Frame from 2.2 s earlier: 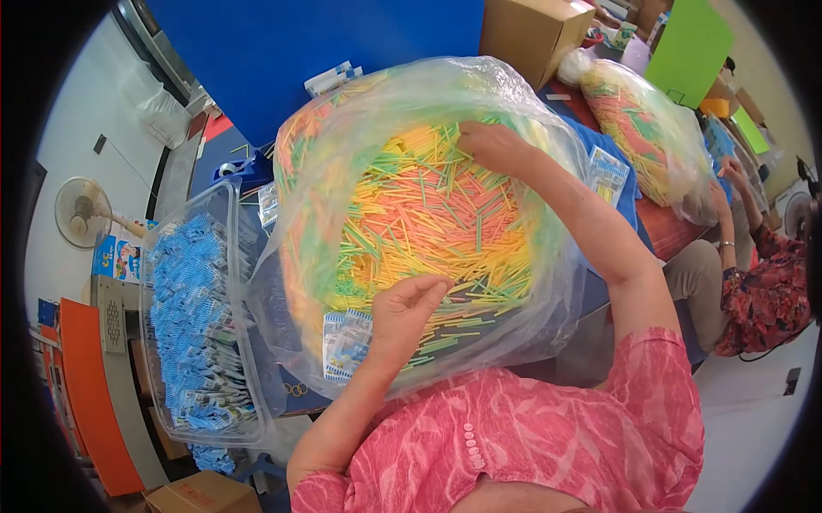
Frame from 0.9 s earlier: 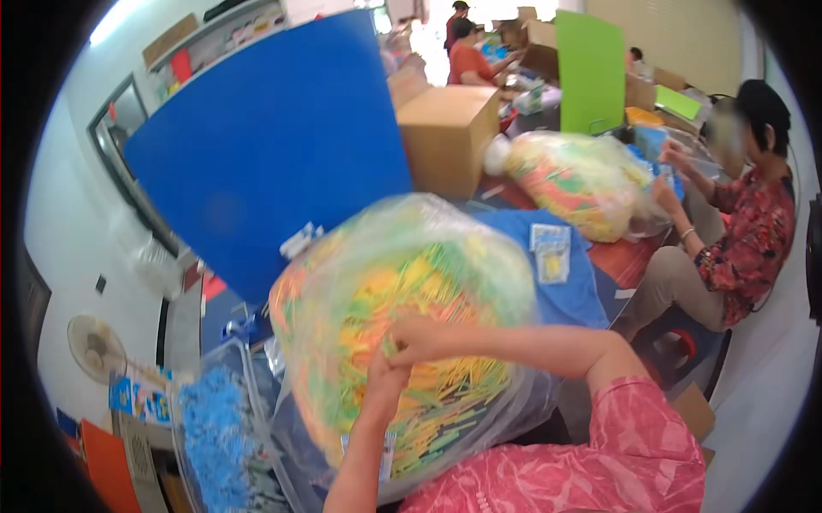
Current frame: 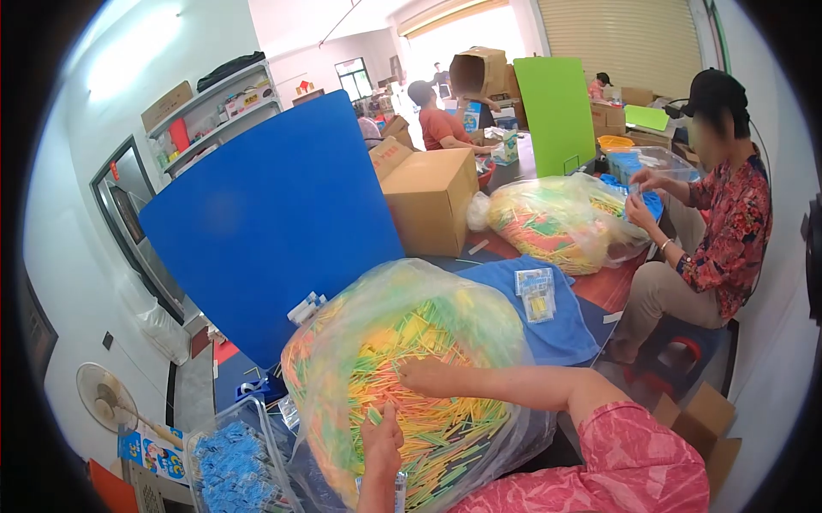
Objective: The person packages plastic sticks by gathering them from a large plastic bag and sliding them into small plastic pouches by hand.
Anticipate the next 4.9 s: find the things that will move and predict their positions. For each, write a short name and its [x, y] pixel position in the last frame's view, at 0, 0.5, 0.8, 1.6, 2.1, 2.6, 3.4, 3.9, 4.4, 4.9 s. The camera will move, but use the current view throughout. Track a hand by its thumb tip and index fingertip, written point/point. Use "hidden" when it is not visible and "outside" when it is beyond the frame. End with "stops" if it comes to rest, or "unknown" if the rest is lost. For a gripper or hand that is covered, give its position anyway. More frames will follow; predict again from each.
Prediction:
bunch of green and yellow sticks: [374, 416] [358, 421] [367, 419] [393, 439] [412, 435] [422, 443] [439, 457] [422, 443] [410, 449] hidden
small blue and white pouch: [398, 490] [398, 490] [398, 490] [398, 490] [398, 490] [385, 484] [397, 463] [414, 453] [420, 452] [482, 379]
left hand: [387, 403]/[394, 410] [369, 412]/[379, 417] [373, 404]/[389, 404] [400, 423]/[401, 413] [427, 435]/[416, 421] [388, 491]/[361, 480] [384, 461]/[390, 454] [405, 460]/[405, 453] [407, 454]/[413, 452] [434, 436]/[436, 429]
right hand: [413, 387]/[409, 381] [415, 381]/[418, 381] [402, 384]/[399, 379] [411, 449]/[375, 428] [402, 448]/[400, 435] [424, 443]/[436, 441] [417, 445]/[432, 443] [396, 429]/[415, 428] [390, 444]/[402, 435] [490, 373]/[484, 362]

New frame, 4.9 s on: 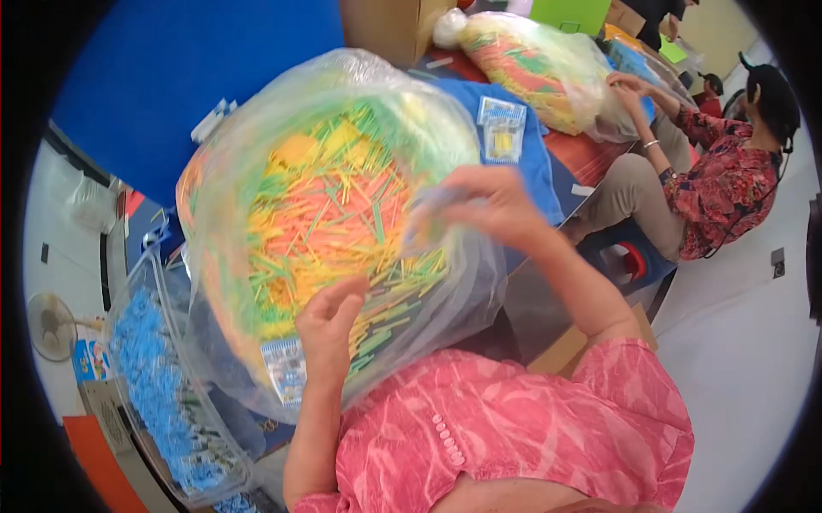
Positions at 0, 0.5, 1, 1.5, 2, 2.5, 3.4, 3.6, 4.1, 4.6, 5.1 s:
small blue and white pouch: [425, 218] [501, 111] [503, 121] stops
bunch of orange sticks: hidden hidden hidden hidden hidden hidden [308, 266] [318, 270] [295, 272] [348, 275] hidden
left hand: [354, 296]/[357, 285] [344, 291]/[344, 281] [338, 294]/[342, 286] [368, 324]/[368, 315] [361, 321]/[361, 313] [325, 276]/[332, 269] [288, 242]/[302, 231] [284, 238]/[301, 230] [265, 254]/[284, 249] [328, 238]/[342, 222] [340, 262]/[343, 248]
right hand: [444, 215]/[437, 197] [508, 127]/[515, 106] [411, 256]/[418, 249] [397, 246]/[396, 236] [338, 239]/[336, 230] [337, 226]/[337, 213] [317, 273]/[298, 247] [333, 299]/[295, 261] [340, 270]/[351, 270] [352, 282]/[324, 240] [355, 314]/[343, 268]

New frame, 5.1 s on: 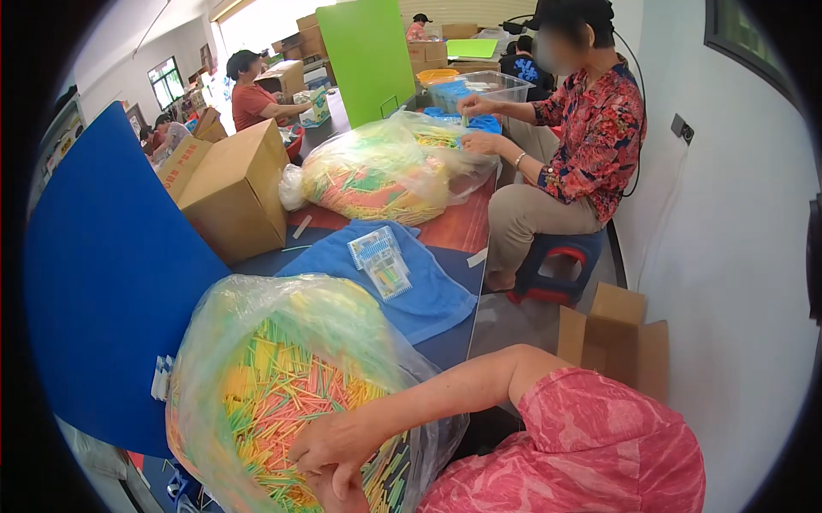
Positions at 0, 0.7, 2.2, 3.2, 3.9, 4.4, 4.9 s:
bunch of orange sticks: hidden hidden [375, 479] outside outside [333, 507] [338, 503]
small blue and white pouch: hidden hidden outside outside outside outside [328, 503]
left hand: [322, 460]/[317, 448] [349, 459]/[342, 456] outside outside outside outside [336, 503]/[343, 496]
right hand: [354, 492]/[324, 467] [333, 503]/[334, 474] [350, 477]/[365, 468] outside outside/[330, 508] outside/[316, 500] [318, 498]/[302, 484]

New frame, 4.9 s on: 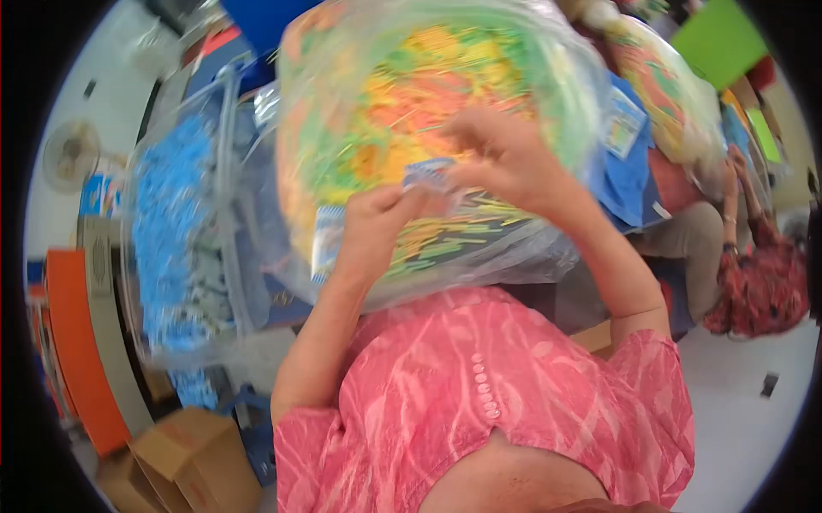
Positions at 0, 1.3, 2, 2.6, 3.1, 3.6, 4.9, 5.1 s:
bunch of orange sticks: [439, 196] [619, 135] stops
small blue and white pouch: [433, 185] [622, 125] stops
bunch of yellow and green sticks: hidden hidden hidden hidden [410, 184] [391, 170] [445, 187] [433, 189]
left hand: [419, 197]/[429, 199] [420, 199]/[423, 189] [413, 184]/[418, 177] [430, 136]/[452, 139] [394, 154]/[420, 166] [413, 152]/[422, 161] [428, 139]/[453, 179] [403, 144]/[429, 172]
right hand: [451, 167]/[452, 139] [458, 161]/[463, 130] [442, 179]/[442, 172] [438, 168]/[440, 169] [464, 209]/[457, 187] [460, 218]/[458, 214] [449, 189]/[449, 174] [465, 194]/[463, 156]

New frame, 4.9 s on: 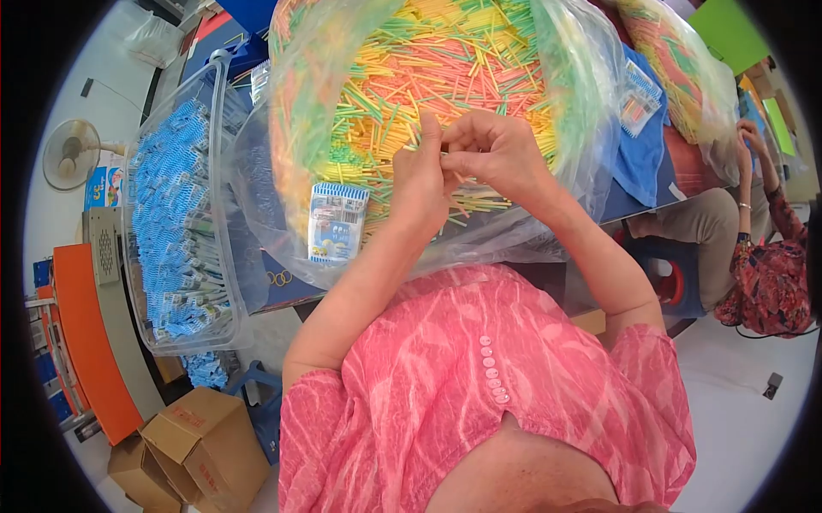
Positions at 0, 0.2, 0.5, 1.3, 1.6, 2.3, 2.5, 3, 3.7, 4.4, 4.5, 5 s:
bunch of yellow and green sticks: [443, 162] [432, 163] [436, 169] [438, 161] [445, 160] [435, 178] [439, 178] [434, 134] [438, 158] hidden hidden hidden
left hand: [423, 110]/[452, 152] [398, 116]/[427, 146] [400, 103]/[429, 131] [423, 118]/[455, 118] [426, 117]/[456, 115] [425, 134]/[454, 138] [431, 133]/[452, 139] [449, 120]/[465, 127] [449, 129]/[462, 135] [476, 198]/[460, 160] [465, 220]/[447, 180] [332, 227]/[304, 214]
right hand: [448, 164]/[447, 147] [464, 169]/[461, 127] [462, 195]/[462, 146] [452, 182]/[459, 172] [457, 180]/[460, 172] [493, 150]/[487, 144] [512, 118]/[506, 116] [459, 144]/[459, 148] [454, 188]/[419, 109] [412, 187]/[439, 180] [434, 165]/[460, 170] [434, 197]/[459, 200]

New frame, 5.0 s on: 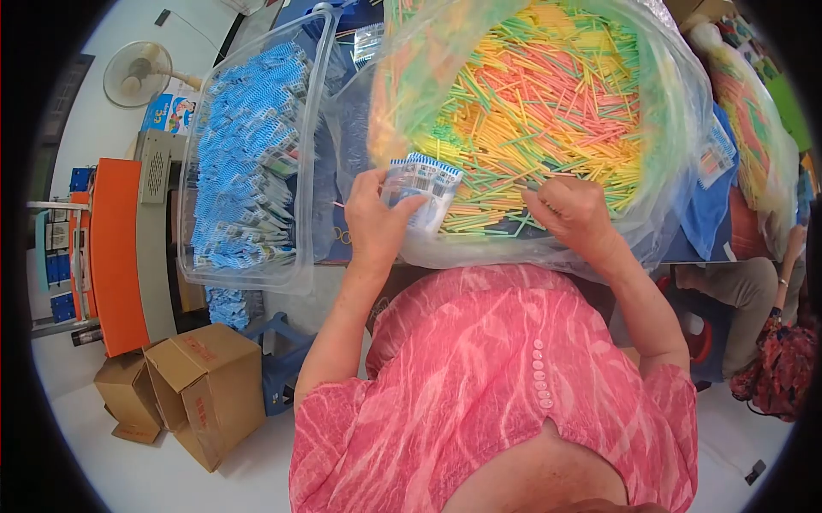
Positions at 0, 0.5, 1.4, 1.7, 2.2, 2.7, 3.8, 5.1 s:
bunch of yellow and green sticks: hidden [545, 200] [587, 217] [572, 210] [593, 200] [573, 185] [554, 185] hidden
small blue and white pouch: [429, 194] [501, 190] [530, 197] [531, 183] [536, 177] [549, 196] [549, 172] hidden
left hand: [420, 199]/[394, 179] [498, 167]/[503, 158] [523, 177]/[519, 185] [525, 169]/[531, 176] [523, 181]/[529, 172] [535, 206]/[541, 204] [538, 166]/[544, 177] unknown
right hand: [531, 196]/[553, 205] [519, 167]/[517, 178] [564, 206]/[572, 200] [554, 182]/[559, 186] [580, 163]/[594, 178] [553, 152]/[574, 155] [682, 142]/[685, 147] [686, 102]/[689, 95]

